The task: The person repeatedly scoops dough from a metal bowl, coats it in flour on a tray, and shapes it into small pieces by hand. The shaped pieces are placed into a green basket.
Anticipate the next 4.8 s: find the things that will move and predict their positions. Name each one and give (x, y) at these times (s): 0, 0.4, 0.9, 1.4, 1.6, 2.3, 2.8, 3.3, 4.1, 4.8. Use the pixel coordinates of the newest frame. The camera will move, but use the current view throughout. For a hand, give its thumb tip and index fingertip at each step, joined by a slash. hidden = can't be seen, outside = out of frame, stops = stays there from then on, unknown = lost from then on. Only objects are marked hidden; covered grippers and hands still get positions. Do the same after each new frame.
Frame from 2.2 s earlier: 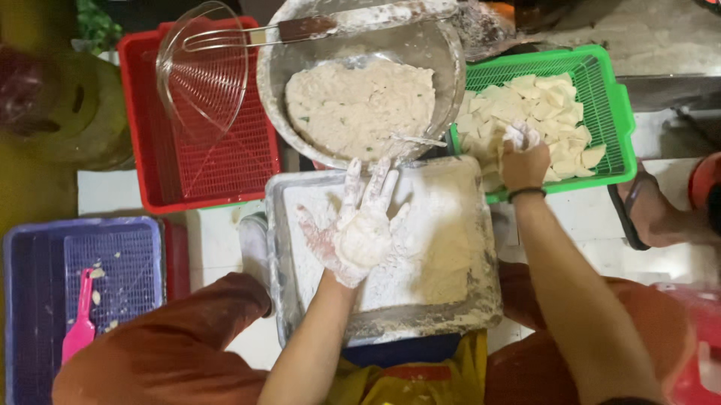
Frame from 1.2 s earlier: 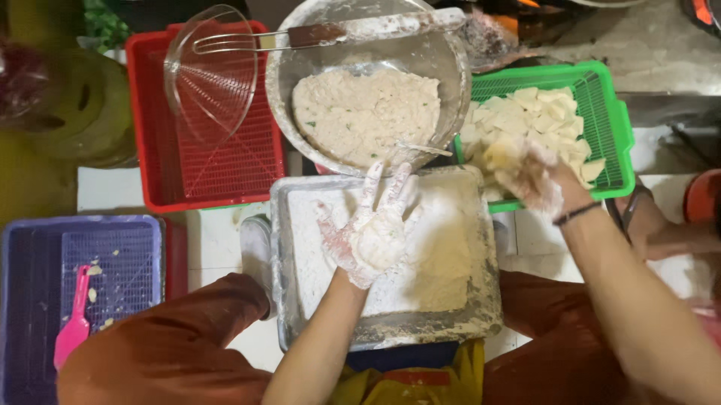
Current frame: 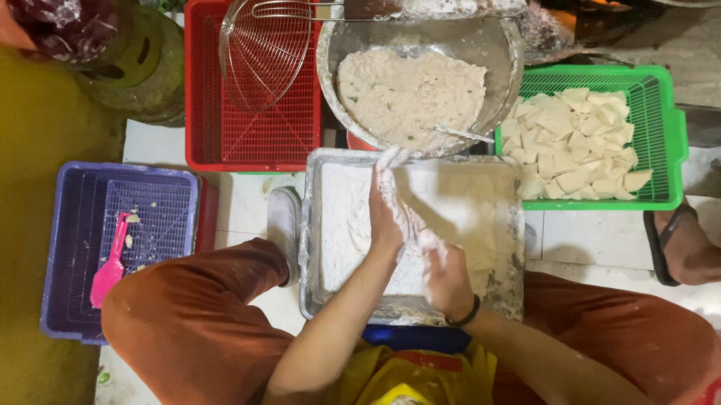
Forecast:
flour-coated dough ball: (412, 223) (418, 197) (420, 195) (433, 219) (436, 213) (452, 210) (470, 202) (462, 202) stops
left hand: (381, 177)/(400, 150) (409, 185)/(410, 188) (408, 205)/(412, 203) (429, 214)/(440, 199) (391, 192)/(440, 191) (436, 205)/(431, 187) (443, 209)/(442, 175) (462, 222)/(451, 181) (464, 228)/(443, 178) (455, 213)/(447, 182)
right hand: (421, 246)/(415, 255) (443, 205)/(447, 209) (450, 206)/(450, 206) (435, 224)/(432, 208) (440, 222)/(446, 205) (483, 190)/(465, 186) (474, 192)/(456, 187) (480, 198)/(457, 186) (488, 185)/(460, 179) (481, 199)/(455, 193)

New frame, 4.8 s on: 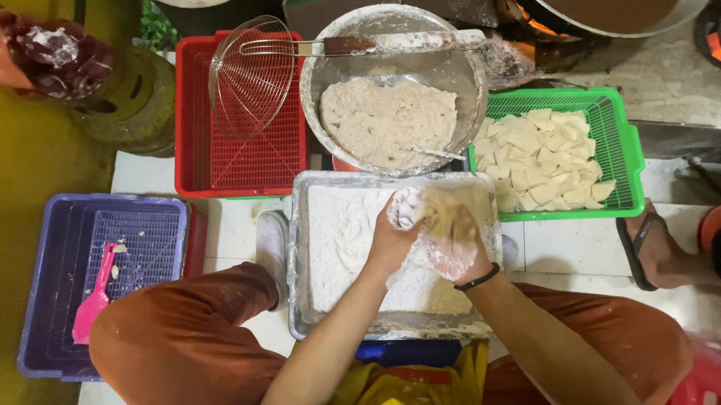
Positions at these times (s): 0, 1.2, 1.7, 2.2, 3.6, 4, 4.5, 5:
flour-coated dough ball: (435, 214) (410, 237) (421, 243) (426, 238) (417, 246) (437, 219) stops
left hand: (430, 225)/(421, 198) (375, 203)/(411, 189) (398, 244)/(377, 188) (403, 237)/(385, 219) (375, 225)/(414, 213) (428, 236)/(400, 204) (436, 239)/(420, 188) (429, 229)/(424, 184)
right hand: (457, 213)/(432, 209) (388, 260)/(398, 231) (435, 244)/(431, 235) (431, 246)/(443, 244) (445, 255)/(438, 243) (438, 236)/(451, 217) (441, 233)/(454, 220) (445, 229)/(452, 218)

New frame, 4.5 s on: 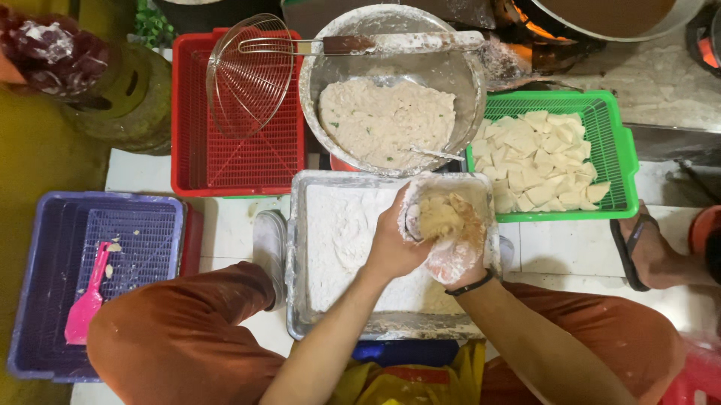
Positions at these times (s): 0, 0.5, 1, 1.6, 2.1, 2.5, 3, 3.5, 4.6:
flour-coated dough ball: (436, 217) (435, 218) (440, 216) (429, 206) (603, 5) hidden hidden hidden hidden
left hand: (436, 238)/(421, 187) (429, 228)/(425, 183) (409, 205)/(426, 185) (368, 199)/(391, 188) (420, 250)/(402, 218) (418, 254)/(403, 229) (402, 251)/(400, 236) (402, 264)/(401, 254) (365, 171)/(379, 174)
right hand: (439, 233)/(452, 220) (443, 229)/(450, 218) (457, 230)/(458, 216) (452, 215)/(450, 199) (568, 4)/(600, 7) unknown

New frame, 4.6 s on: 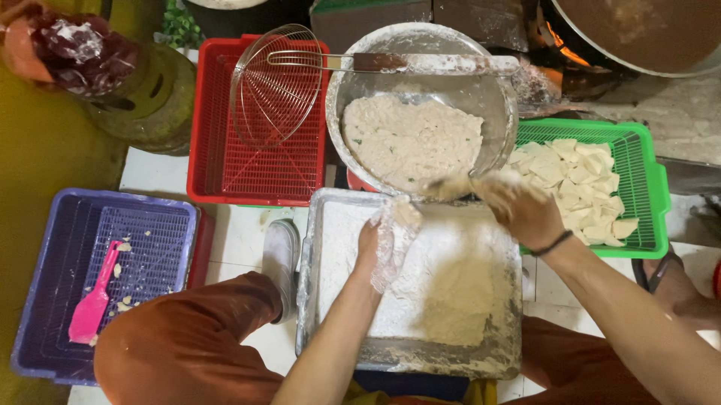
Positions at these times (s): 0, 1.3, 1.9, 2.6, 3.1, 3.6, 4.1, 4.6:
flour-coated dough ball: (404, 214) (435, 261) (416, 268) (419, 262) (421, 262) (407, 259) (417, 255) (421, 258)
metal spoon: (464, 187) (477, 177) stops
left hand: (394, 200)/(407, 202) (413, 237)/(422, 234) (391, 222)/(420, 208) (345, 239)/(374, 224) (368, 213)/(409, 192) (376, 217)/(414, 199) (381, 215)/(422, 194) (374, 218)/(406, 203)
right hand: (487, 207)/(489, 202) (439, 271)/(448, 266) (411, 316)/(417, 264) (410, 327)/(418, 285) (414, 328)/(420, 277) (433, 314)/(440, 277) (523, 229)/(546, 227) (522, 233)/(536, 234)

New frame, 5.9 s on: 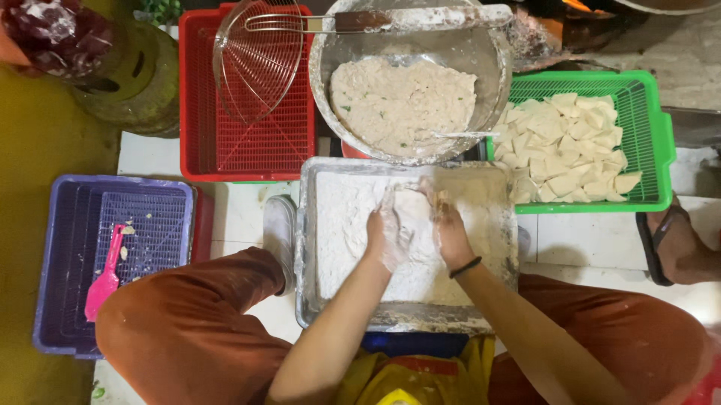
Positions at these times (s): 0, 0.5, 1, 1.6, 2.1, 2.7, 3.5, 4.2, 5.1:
flour-coated dough ball: (412, 209) (410, 201) (423, 228) (442, 229) (450, 231) (444, 232) (443, 216) (447, 218) (453, 214)
left hand: (394, 195)/(398, 198) (400, 196)/(398, 196) (384, 198)/(427, 187) (383, 207)/(414, 180) (425, 243)/(418, 168) (411, 234)/(412, 212) (393, 207)/(434, 206) (402, 204)/(457, 204) (417, 213)/(455, 205)
right hand: (446, 202)/(441, 202) (437, 220)/(442, 219) (439, 223)/(432, 208) (423, 239)/(436, 227) (481, 253)/(474, 227) (462, 224)/(455, 212) (426, 253)/(449, 235) (435, 247)/(443, 237) (447, 221)/(447, 207)

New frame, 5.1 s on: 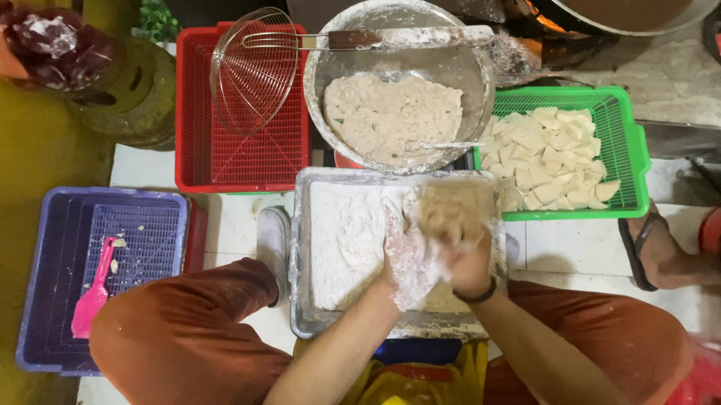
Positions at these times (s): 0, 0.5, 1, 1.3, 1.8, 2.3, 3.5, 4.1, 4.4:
flour-coated dough ball: (443, 219) (456, 214) (448, 215) (448, 214) (446, 213) (451, 209) (432, 232) (438, 234) (444, 239)
left hand: (408, 220)/(444, 211) (427, 215)/(436, 208) (435, 236)/(424, 204) (445, 234)/(432, 198) (447, 230)/(444, 197) (468, 247)/(437, 185) (414, 229)/(421, 207) (373, 193)/(388, 188) (387, 213)/(431, 198)
right hand: (437, 226)/(436, 212) (471, 202)/(452, 195) (466, 211)/(447, 205) (462, 207)/(442, 202) (461, 207)/(440, 201) (464, 200)/(443, 197) (429, 247)/(431, 239) (460, 228)/(452, 235) (469, 227)/(458, 216)

